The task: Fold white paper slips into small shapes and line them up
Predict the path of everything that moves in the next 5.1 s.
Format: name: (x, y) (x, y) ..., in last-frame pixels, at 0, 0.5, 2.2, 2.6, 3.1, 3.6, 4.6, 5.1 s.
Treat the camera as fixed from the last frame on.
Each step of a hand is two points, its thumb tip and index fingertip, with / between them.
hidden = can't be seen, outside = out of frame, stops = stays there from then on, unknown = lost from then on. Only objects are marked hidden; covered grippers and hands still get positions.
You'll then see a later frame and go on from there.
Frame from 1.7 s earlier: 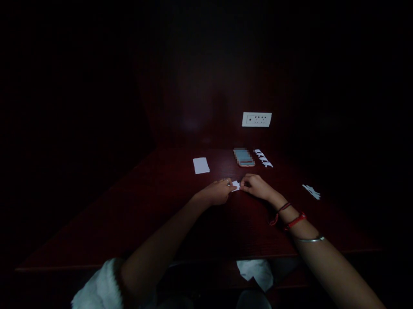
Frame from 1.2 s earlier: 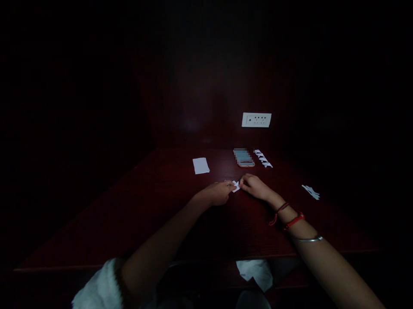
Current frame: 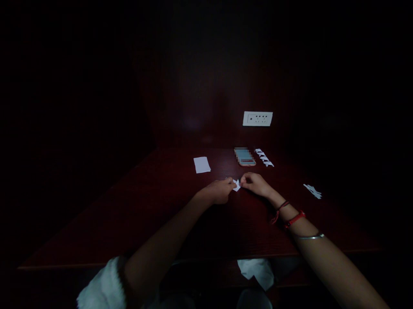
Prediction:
left hand: (227, 194)/(238, 188) (228, 194)/(239, 190) (227, 192)/(238, 189) (227, 192)/(239, 189) (227, 193)/(238, 190) (229, 188)/(240, 188) (233, 191)/(232, 185) (232, 180)/(235, 178)

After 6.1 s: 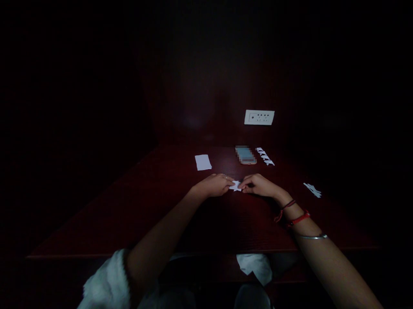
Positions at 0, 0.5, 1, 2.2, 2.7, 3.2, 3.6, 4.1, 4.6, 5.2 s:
right hand: (244, 191)/(238, 190) (242, 191)/(238, 188) (241, 191)/(237, 190) (242, 186)/(239, 187) (241, 185)/(239, 187) (244, 189)/(237, 191) (248, 190)/(242, 191) (246, 188)/(237, 188) (250, 184)/(244, 183) (245, 190)/(239, 186)

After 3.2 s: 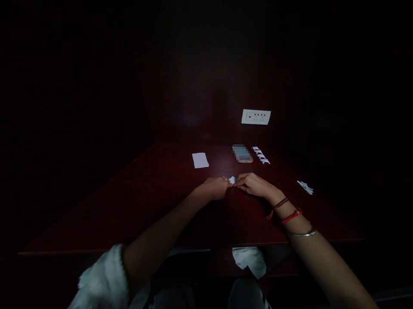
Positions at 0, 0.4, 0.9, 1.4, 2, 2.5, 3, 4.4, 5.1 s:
left hand: (225, 190)/(233, 189) (224, 189)/(233, 189) (223, 188)/(234, 187) (224, 186)/(232, 186) (220, 184)/(236, 186) (220, 186)/(235, 186) (217, 186)/(235, 185) (223, 189)/(236, 186) (222, 185)/(234, 184)
right hand: (240, 187)/(234, 189) (244, 187)/(238, 188) (242, 186)/(234, 185) (247, 181)/(241, 181) (241, 187)/(236, 183) (240, 188)/(235, 183) (237, 181)/(237, 184) (238, 181)/(237, 181) (243, 185)/(237, 186)

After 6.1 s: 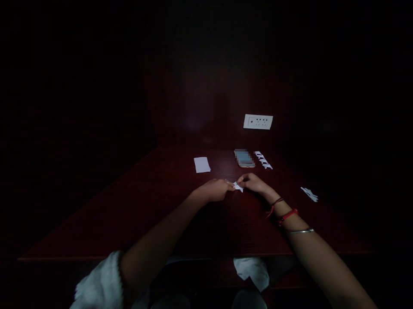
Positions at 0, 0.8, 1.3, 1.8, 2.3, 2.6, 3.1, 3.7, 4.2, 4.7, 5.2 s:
left hand: (224, 191)/(237, 191) (223, 191)/(238, 190) (223, 191)/(238, 189) (225, 191)/(238, 190) (226, 191)/(237, 189) (227, 192)/(237, 189) (227, 192)/(238, 187) (227, 191)/(238, 188) (227, 191)/(238, 188) (230, 189)/(237, 188) (232, 187)/(235, 187)

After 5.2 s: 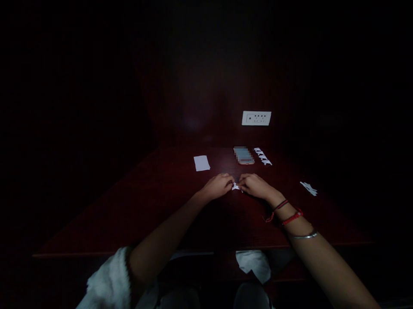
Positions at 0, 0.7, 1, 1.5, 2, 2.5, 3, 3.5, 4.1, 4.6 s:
small folded white paper: (236, 186) (238, 187) (239, 187) (238, 187) (237, 187) (239, 183) (239, 183) (238, 177) (240, 182) (260, 172)
left hand: (232, 184)/(235, 184) (236, 185)/(236, 186) (236, 186)/(236, 186) (235, 186)/(235, 185) (223, 173)/(225, 175) (219, 173)/(220, 175) (219, 173)/(222, 174) (220, 174)/(222, 174) (220, 174)/(223, 174) (235, 177)/(237, 175)
right hand: (241, 186)/(238, 187) (242, 185)/(239, 187) (242, 186)/(239, 187) (241, 185)/(240, 188) (238, 188)/(235, 176) (243, 176)/(237, 171) (240, 181)/(241, 178) (242, 182)/(241, 176) (244, 187)/(242, 178) (263, 174)/(260, 170)

